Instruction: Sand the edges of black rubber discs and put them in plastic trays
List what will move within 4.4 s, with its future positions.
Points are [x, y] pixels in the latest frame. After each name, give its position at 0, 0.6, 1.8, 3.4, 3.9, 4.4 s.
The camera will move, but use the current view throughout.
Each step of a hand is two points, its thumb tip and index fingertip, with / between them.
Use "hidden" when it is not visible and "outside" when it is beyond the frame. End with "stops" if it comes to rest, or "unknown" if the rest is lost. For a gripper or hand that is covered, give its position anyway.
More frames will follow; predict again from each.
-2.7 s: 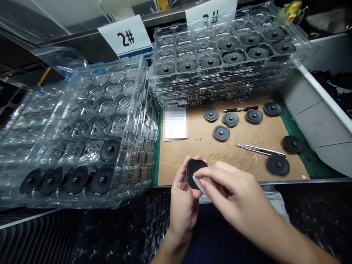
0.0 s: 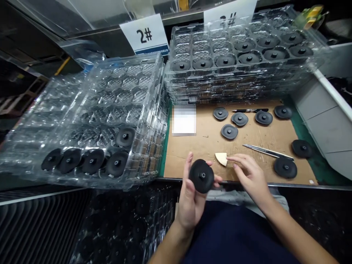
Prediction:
black rubber disc: [201, 176] [218, 191] [262, 209] hidden hidden hidden
black rubber disc: hidden hidden outside outside outside [263, 157]
left hand: [193, 179]/[193, 157] [226, 207]/[193, 171] [265, 232]/[239, 176] [310, 248]/[291, 242] unknown
right hand: [234, 165]/[227, 160] [239, 195]/[232, 183] [293, 229]/[291, 218] unknown

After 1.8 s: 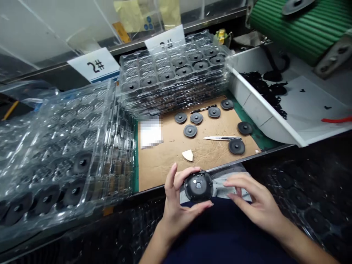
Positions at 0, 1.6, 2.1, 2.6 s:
black rubber disc: [298, 4] [298, 4] [283, 17] [209, 146]
left hand: [209, 204]/[173, 166] [244, 204]/[235, 206] unknown
right hand: [230, 194]/[223, 186] outside [255, 25]/outside [203, 151]/[197, 130]

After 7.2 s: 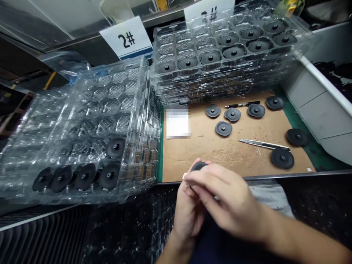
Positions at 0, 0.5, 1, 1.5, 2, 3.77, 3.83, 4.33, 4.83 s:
cream wedge-shaped sanding sponge: [186, 177] [212, 187] [224, 179] [211, 157] [208, 155] stops
black rubber disc: [199, 170] [201, 185] [204, 196] [204, 197] [219, 190] hidden hidden hidden hidden
left hand: [191, 182]/[195, 162] [193, 199]/[194, 168] [184, 200]/[202, 176] [183, 193]/[204, 174] [228, 204]/[197, 174] [189, 153]/[192, 142] [189, 160]/[190, 150] [191, 163]/[190, 152] [191, 162]/[191, 153]
right hand: [210, 184]/[197, 177] [217, 192]/[206, 188] [222, 171]/[217, 169] [214, 162]/[209, 154] [241, 195]/[231, 181] unknown

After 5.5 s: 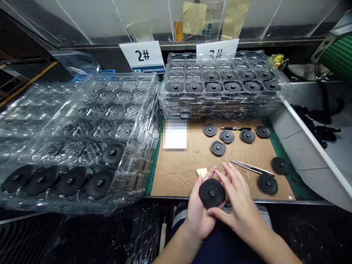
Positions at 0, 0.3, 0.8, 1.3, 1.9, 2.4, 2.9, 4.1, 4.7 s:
cream wedge-shaped sanding sponge: [201, 172] [201, 172] [201, 172] [206, 181] [211, 224] [223, 188] [208, 186] [186, 185] [197, 179]
black rubber disc: [212, 194] [201, 198] [186, 195] [190, 191] [199, 197] [217, 210] [208, 210] [194, 203] [195, 193]
left hand: [203, 175]/[214, 168] [189, 181]/[199, 171] [167, 194]/[180, 181] [176, 196]/[180, 178] [209, 213]/[200, 180] [228, 214]/[220, 182] [217, 215]/[217, 192] [194, 216]/[194, 181] [198, 218]/[188, 177]
right hand: [213, 204]/[217, 172] [197, 209]/[197, 181] [203, 180]/[202, 158] [206, 183]/[200, 177] [214, 219]/[201, 216] [244, 209]/[229, 201] [223, 197]/[210, 195] [205, 195]/[193, 189] [210, 194]/[201, 184]

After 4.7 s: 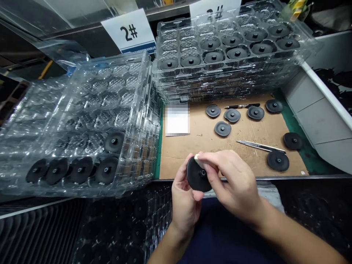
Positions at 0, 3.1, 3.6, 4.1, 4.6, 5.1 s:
cream wedge-shaped sanding sponge: [198, 159] [186, 169] [217, 162] [183, 186] [212, 160] [213, 158]
black rubber disc: [200, 174] [201, 186] [194, 180] [189, 177] [189, 190] [210, 181]
left hand: [201, 196]/[190, 158] [189, 190]/[201, 171] [181, 191]/[194, 164] [187, 186]/[190, 161] [171, 201]/[188, 169] [219, 195]/[188, 163]
right hand: [213, 173]/[202, 164] [199, 175]/[189, 174] [214, 164]/[208, 159] [196, 197]/[181, 192] [213, 160]/[209, 156] [233, 185]/[225, 179]

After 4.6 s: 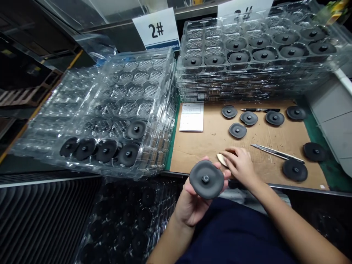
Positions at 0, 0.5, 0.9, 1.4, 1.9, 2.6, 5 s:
black rubber disc: [206, 180] [226, 176] [234, 182] [252, 197] [257, 202] [245, 189] outside
left hand: [190, 186]/[205, 160] [232, 191]/[206, 155] [241, 198]/[221, 159] [265, 218]/[235, 159] [268, 225]/[244, 160] [245, 200]/[256, 175] outside
right hand: [225, 158]/[221, 154] [244, 185]/[236, 178] [251, 192]/[243, 177] [267, 204]/[250, 184] [272, 210]/[270, 207] [264, 200]/[258, 190] outside

